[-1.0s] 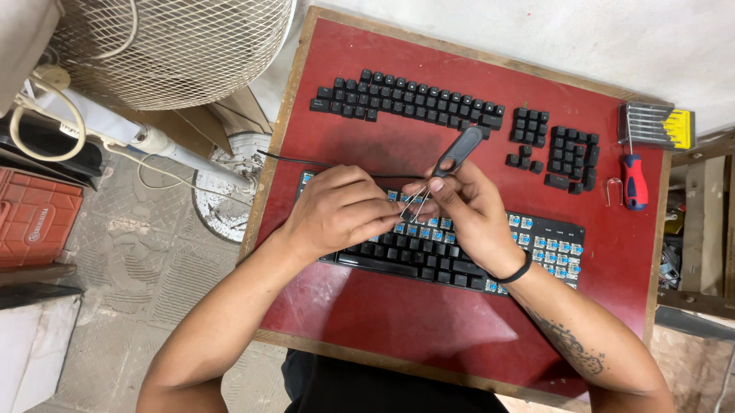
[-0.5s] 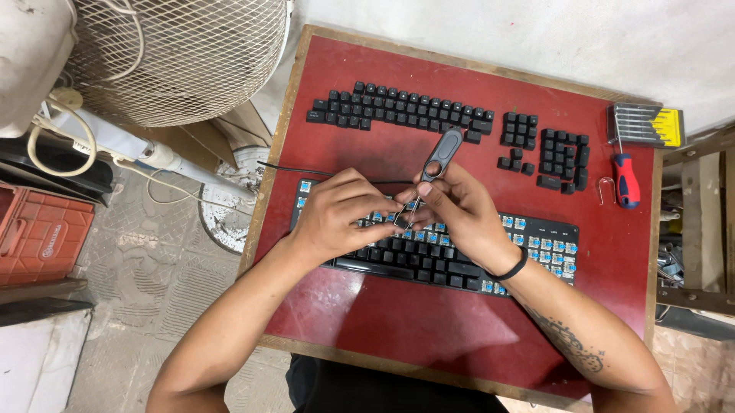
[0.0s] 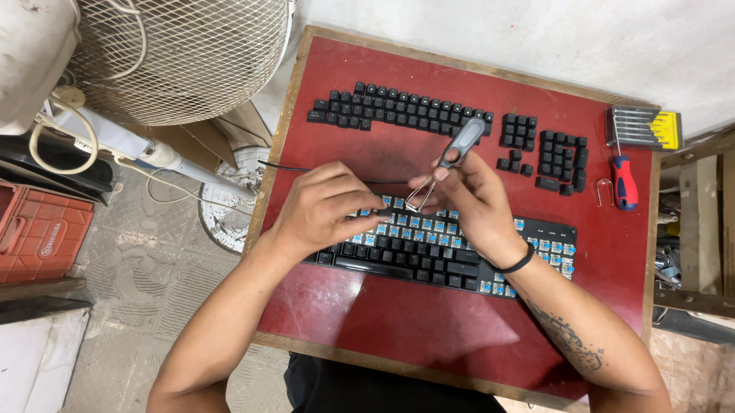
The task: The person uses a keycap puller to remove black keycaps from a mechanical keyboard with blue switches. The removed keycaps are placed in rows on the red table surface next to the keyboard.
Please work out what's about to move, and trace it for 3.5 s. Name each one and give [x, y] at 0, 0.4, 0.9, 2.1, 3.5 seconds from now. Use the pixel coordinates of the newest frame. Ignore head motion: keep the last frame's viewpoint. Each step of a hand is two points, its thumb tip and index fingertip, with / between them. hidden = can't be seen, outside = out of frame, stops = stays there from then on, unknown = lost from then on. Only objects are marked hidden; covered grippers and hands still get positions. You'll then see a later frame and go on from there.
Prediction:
gray-handled wire keycap puller: [450, 159] [473, 148] [475, 145] [477, 147] [394, 242]
black keycap: [387, 217] [380, 156] [373, 165] [377, 130] [373, 130]
left hand: [387, 209]/[383, 206] [369, 161]/[371, 150] [356, 173]/[366, 154] [371, 130]/[366, 131] [390, 204]/[388, 195]
right hand: [435, 173]/[428, 172] [459, 161]/[454, 156] [462, 158]/[455, 153] [463, 159]/[455, 154] [385, 242]/[378, 239]

